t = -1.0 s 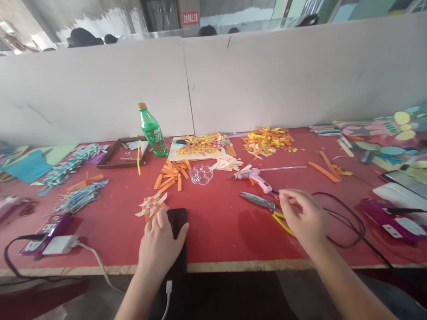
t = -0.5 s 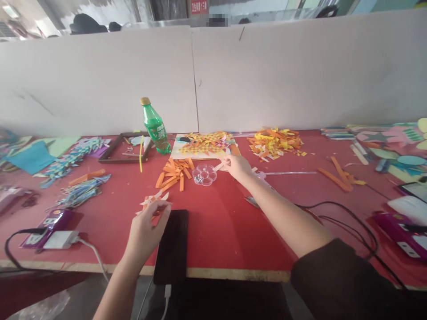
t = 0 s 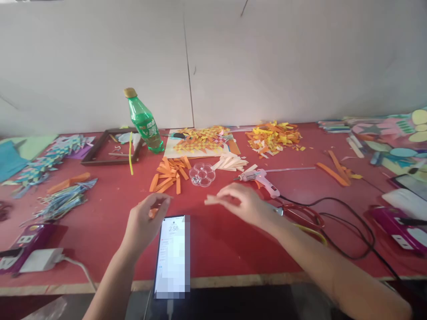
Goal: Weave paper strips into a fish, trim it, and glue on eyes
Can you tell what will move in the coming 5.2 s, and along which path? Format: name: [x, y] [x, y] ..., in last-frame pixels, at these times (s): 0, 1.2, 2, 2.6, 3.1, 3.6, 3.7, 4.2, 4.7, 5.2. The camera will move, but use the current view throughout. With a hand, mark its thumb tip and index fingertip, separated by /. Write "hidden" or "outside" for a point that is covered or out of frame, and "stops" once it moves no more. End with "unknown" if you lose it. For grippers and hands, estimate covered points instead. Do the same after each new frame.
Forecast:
cream paper strip: [213, 200] [211, 218] stops
orange paper strip: hidden hidden hidden [196, 188] [197, 188] [198, 187] [203, 190] [211, 193] stops
orange paper strip: hidden hidden hidden [198, 190] [203, 191] [198, 190] [203, 192] [210, 194] stops
left hand: [168, 201]/[168, 202] [174, 175]/[172, 169] [184, 188]/[181, 189] [199, 193]/[192, 192] [203, 194]/[202, 188] [201, 203]/[205, 195] [207, 206]/[211, 198] [187, 168]/[184, 160] [188, 169]/[186, 163] [207, 211]/[199, 196]
right hand: [221, 197]/[219, 197] [217, 215]/[212, 216] [221, 211]/[214, 210] [222, 208]/[217, 206] [224, 211]/[215, 208] [225, 211]/[216, 208] [225, 211]/[216, 208] [225, 209]/[217, 208] [225, 209]/[218, 208] [226, 206]/[220, 206]

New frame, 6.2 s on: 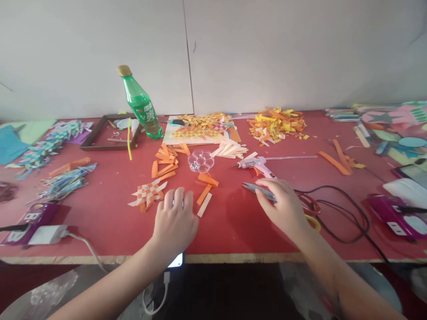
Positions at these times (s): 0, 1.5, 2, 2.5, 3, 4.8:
cream paper strip: [204, 204] [207, 195] [206, 194] [210, 198] [210, 198] [204, 193]
pink hot glue gun: [256, 164] [272, 169] [262, 188] [259, 198] [256, 199] [257, 166]
left hand: [189, 211]/[191, 200] [209, 183]/[206, 186] [209, 183]/[206, 185] [209, 189]/[209, 188] [209, 189]/[211, 188] [203, 182]/[199, 182]
right hand: [259, 191]/[255, 185] [257, 175]/[256, 174] [248, 189]/[242, 191] [245, 192]/[245, 196] [246, 194]/[244, 195] [261, 176]/[267, 175]

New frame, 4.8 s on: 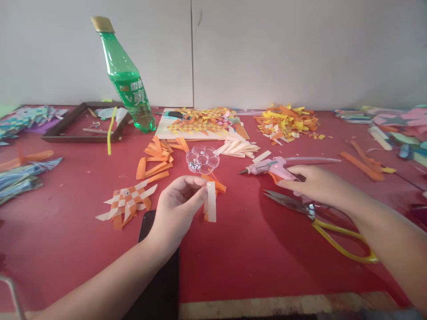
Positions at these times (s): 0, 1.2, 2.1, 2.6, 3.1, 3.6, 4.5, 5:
cream paper strip: [211, 202] [220, 215] [225, 230] [225, 232] [226, 233] [226, 233] [227, 232] [230, 223]
orange paper strip: [218, 183] [243, 203] [245, 208] [245, 212] [247, 214] [246, 213] [249, 213] [251, 209]
left hand: [208, 186]/[204, 185] [219, 195]/[215, 196] [224, 209]/[220, 200] [226, 212]/[223, 202] [225, 214]/[225, 203] [227, 214]/[225, 204] [225, 216]/[225, 205] [220, 206]/[221, 202]
right hand: [279, 180]/[286, 179] [244, 197]/[240, 196] [237, 208]/[238, 207] [234, 211]/[235, 212] [235, 213]/[237, 215] [234, 213]/[238, 216] [236, 215]/[241, 213] [242, 209]/[249, 207]

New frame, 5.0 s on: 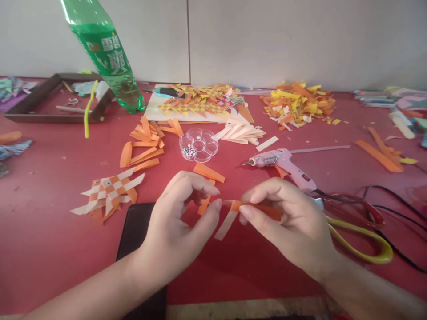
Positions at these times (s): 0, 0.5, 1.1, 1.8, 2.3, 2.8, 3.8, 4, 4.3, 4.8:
cream paper strip: [227, 222] [232, 199] [231, 196] [233, 198] [233, 199] [232, 202] [228, 200] [227, 199] [228, 200] [231, 201]
orange paper strip: [255, 210] [242, 201] [240, 203] [241, 204] [241, 202] [238, 207] [241, 210] [241, 210] [243, 212] [243, 214]
left hand: [216, 202]/[217, 198] [231, 206]/[232, 203] [226, 203]/[228, 204] [225, 207]/[233, 200] [229, 210]/[234, 210] [232, 212]/[234, 210] [231, 217]/[240, 214] [232, 218]/[242, 213] [234, 219]/[246, 216] [237, 220]/[246, 214]
right hand: [243, 206]/[252, 204] [244, 204]/[256, 203] [242, 206]/[255, 207] [244, 206]/[258, 208] [242, 205]/[256, 206] [241, 213]/[253, 213] [243, 214]/[256, 216] [244, 214]/[257, 217] [244, 216]/[257, 218] [241, 214]/[246, 217]

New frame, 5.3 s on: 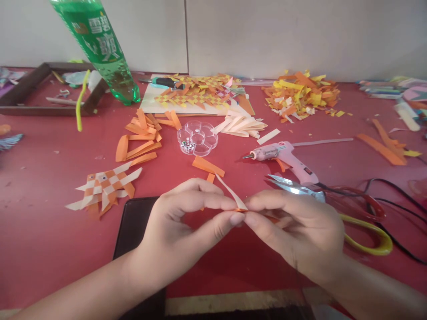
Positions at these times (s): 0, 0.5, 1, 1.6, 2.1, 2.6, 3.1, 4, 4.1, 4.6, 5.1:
cream paper strip: [232, 193] [233, 192] [233, 194] [238, 190] [230, 204] [235, 193] [232, 187] [229, 214] [231, 205] [258, 196] [260, 197]
orange paper strip: [250, 212] [252, 214] [254, 216] [257, 218] [257, 212] [257, 217] [258, 215] [242, 210] [242, 207] [247, 229] [247, 232]
left hand: [238, 215]/[244, 208] [235, 215]/[242, 209] [237, 218]/[245, 214] [238, 216]/[242, 208] [209, 184]/[208, 195] [238, 210]/[222, 188] [237, 208]/[222, 192] [236, 210]/[233, 210] [236, 205]/[233, 203] [236, 208]/[233, 201] [240, 212]/[238, 207]
right hand: [241, 211]/[247, 213] [243, 211]/[248, 218] [244, 214]/[250, 223] [245, 213]/[250, 223] [245, 211]/[251, 218] [238, 212]/[246, 222] [236, 214]/[241, 223] [245, 212]/[243, 216] [243, 206]/[243, 216] [240, 208]/[237, 213] [240, 211]/[235, 214]

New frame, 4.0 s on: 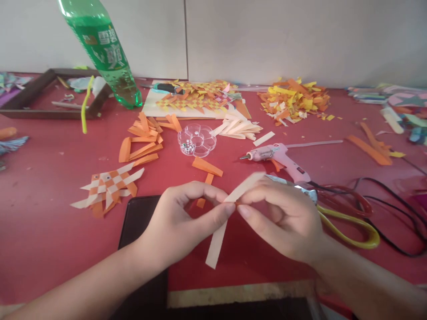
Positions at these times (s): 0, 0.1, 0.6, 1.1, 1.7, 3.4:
cream paper strip: [227, 209] [228, 200] [253, 192] [255, 192] [256, 191] [219, 160]
orange paper strip: [239, 204] [238, 202] [243, 222] [243, 224] [239, 215] [226, 192]
left hand: [233, 205]/[231, 205] [233, 200]/[231, 198] [233, 203]/[230, 197] [236, 206]/[235, 202] [235, 201]/[233, 205] [207, 174]/[203, 180]
right hand: [242, 207]/[239, 210] [240, 201]/[240, 211] [237, 203]/[234, 208] [237, 205]/[232, 208] [235, 201]/[232, 209] unknown

